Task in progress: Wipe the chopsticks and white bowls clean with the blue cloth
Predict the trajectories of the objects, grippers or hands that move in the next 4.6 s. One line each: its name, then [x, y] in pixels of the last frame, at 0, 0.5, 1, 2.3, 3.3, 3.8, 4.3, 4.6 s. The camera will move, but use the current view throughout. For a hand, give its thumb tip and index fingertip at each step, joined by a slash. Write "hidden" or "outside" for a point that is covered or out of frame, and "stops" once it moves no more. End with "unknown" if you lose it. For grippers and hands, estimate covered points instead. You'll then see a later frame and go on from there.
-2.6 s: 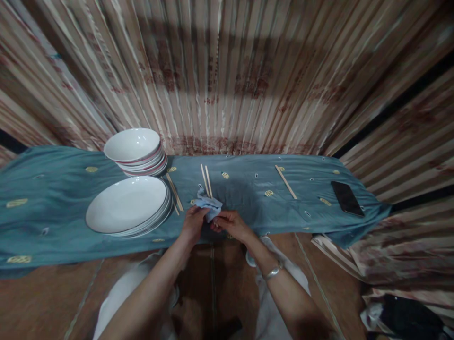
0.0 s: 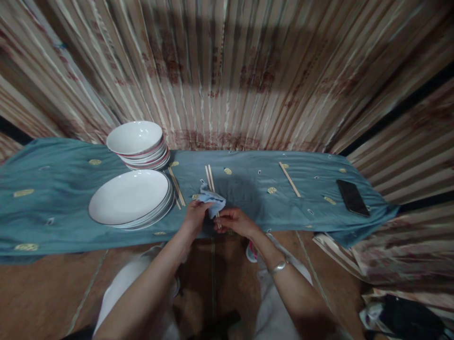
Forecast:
blue cloth: [211, 200] [202, 194] [196, 190] [216, 204] [234, 222] [225, 215] [230, 231] [227, 226]
pair of wooden chopsticks: [213, 194] [209, 207] [206, 209] [218, 198] [236, 225] [224, 229] [233, 216] [228, 222]
left hand: [216, 203]/[212, 202] [211, 194]/[204, 195] [204, 191]/[199, 192] [219, 208]/[216, 206] [237, 224]/[233, 223] [231, 215]/[228, 214] [235, 229]/[233, 230] [233, 224]/[229, 225]
right hand: [215, 220]/[215, 224] [210, 233]/[214, 236] [209, 240]/[211, 244] [215, 228]/[217, 233] [236, 198]/[233, 198] [225, 200]/[223, 199] [234, 191]/[235, 194] [229, 197]/[225, 196]

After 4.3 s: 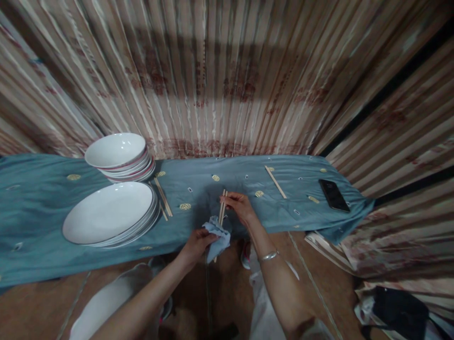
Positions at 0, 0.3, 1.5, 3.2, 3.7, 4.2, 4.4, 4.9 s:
blue cloth: [218, 239] [214, 234] [208, 231] hidden [207, 217] [209, 221] [210, 223] [211, 224]
pair of wooden chopsticks: [221, 223] [216, 230] [208, 247] [206, 233] [206, 234] [208, 217] [215, 207] [215, 211]
left hand: [223, 236]/[220, 238] [220, 232]/[217, 233] [211, 226]/[209, 227] unknown
right hand: [221, 198]/[222, 201] [215, 204]/[212, 204] [205, 213]/[202, 212] [203, 197]/[204, 199] [204, 199]/[203, 200] [211, 187]/[211, 190] [219, 183]/[219, 185] [216, 185]/[217, 188]

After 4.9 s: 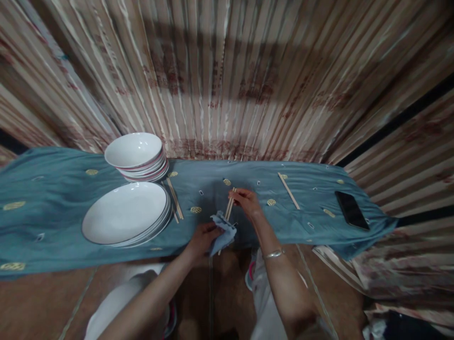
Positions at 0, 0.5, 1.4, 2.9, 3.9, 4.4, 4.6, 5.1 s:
blue cloth: [223, 232] [217, 216] [224, 231] [222, 226] [228, 243] [227, 233] [224, 227] [205, 207]
pair of wooden chopsticks: [227, 219] [214, 233] [233, 213] [218, 242] [236, 219] [226, 233] [224, 240] [209, 215]
left hand: [227, 230]/[227, 231] [221, 215]/[220, 215] [230, 230]/[226, 235] [226, 226]/[224, 226] [233, 243]/[230, 243] [230, 232]/[228, 231] [228, 227]/[226, 225] [208, 203]/[207, 203]
right hand: [230, 192]/[230, 195] [216, 200]/[214, 201] [240, 187]/[238, 189] [220, 205]/[218, 205] [241, 193]/[240, 193] [227, 203]/[224, 202] [221, 208]/[219, 207] [222, 206]/[220, 215]

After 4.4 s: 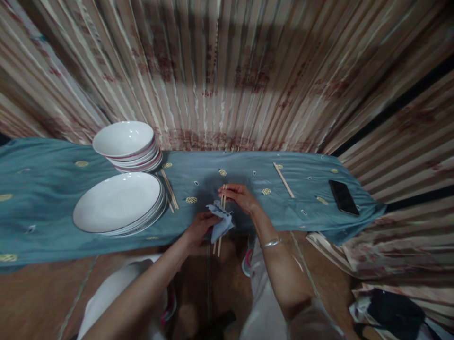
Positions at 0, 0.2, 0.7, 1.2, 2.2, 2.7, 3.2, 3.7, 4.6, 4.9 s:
blue cloth: [221, 220] [219, 215] [199, 196] [196, 193] [206, 197] [197, 192] [199, 190] [213, 198] [201, 188] [212, 196]
pair of wooden chopsticks: [221, 220] [218, 227] [204, 204] [199, 201] [208, 204] [205, 211] [208, 214] [214, 203] [213, 215] [216, 209]
left hand: [225, 219]/[223, 219] [222, 214]/[221, 213] [203, 192]/[201, 192] [198, 189]/[196, 191] [208, 194]/[207, 195] [201, 188]/[199, 187] [203, 187]/[201, 188] [216, 194]/[214, 193] [205, 185]/[203, 185] [215, 193]/[214, 194]
right hand: [221, 191]/[219, 191] [215, 196]/[213, 196] [216, 194]/[214, 204] [199, 211]/[198, 220] [205, 218]/[205, 227] [204, 227]/[205, 236] [208, 228]/[209, 238] [213, 219]/[213, 228] [214, 231]/[215, 240] [215, 224]/[216, 232]

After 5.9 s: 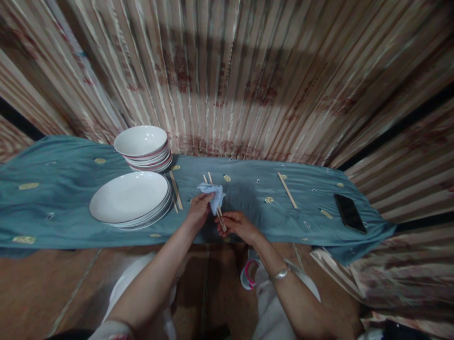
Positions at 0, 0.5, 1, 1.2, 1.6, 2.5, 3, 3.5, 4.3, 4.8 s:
blue cloth: [214, 195] [212, 193] [211, 193] [209, 192] [210, 198] [224, 208] [224, 207] [223, 209] [202, 203] [200, 208]
pair of wooden chopsticks: [216, 203] [221, 209] [229, 216] [234, 220] [267, 203] [289, 192] stops
pair of wooden chopsticks: [176, 191] [176, 191] [176, 191] [176, 191] [176, 191] [176, 191] [176, 191] [176, 191] [176, 191] [189, 189]
left hand: [217, 192]/[215, 192] [215, 190]/[214, 189] [214, 192]/[213, 190] [212, 191]/[211, 190] [213, 195]/[212, 194] [226, 208]/[224, 205] [226, 207]/[225, 205] [224, 207]/[223, 206] [205, 205]/[203, 205] [203, 209]/[198, 212]
right hand: [220, 218]/[216, 222] [226, 225]/[223, 230] [239, 232]/[236, 237] [246, 235]/[244, 239] [271, 221]/[270, 224] [293, 196]/[296, 200] [294, 197]/[297, 201] [285, 193]/[288, 197] unknown

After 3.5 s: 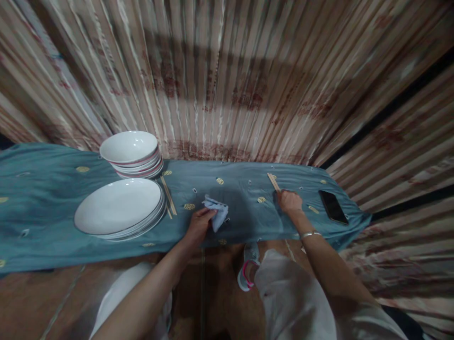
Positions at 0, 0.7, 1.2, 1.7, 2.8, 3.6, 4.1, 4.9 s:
blue cloth: [218, 212] [197, 207] [196, 212] [199, 212] [206, 199] [201, 191] [203, 193] [199, 193]
pair of wooden chopsticks: [169, 195] [169, 195] [182, 194] [194, 193] [200, 187] [210, 206] [209, 200] [204, 200]
left hand: [219, 209]/[217, 208] [200, 209]/[198, 209] [198, 213]/[194, 216] [200, 213]/[200, 210] [209, 200]/[208, 202] [204, 188]/[203, 190] [207, 190]/[203, 192] [204, 191]/[203, 193]

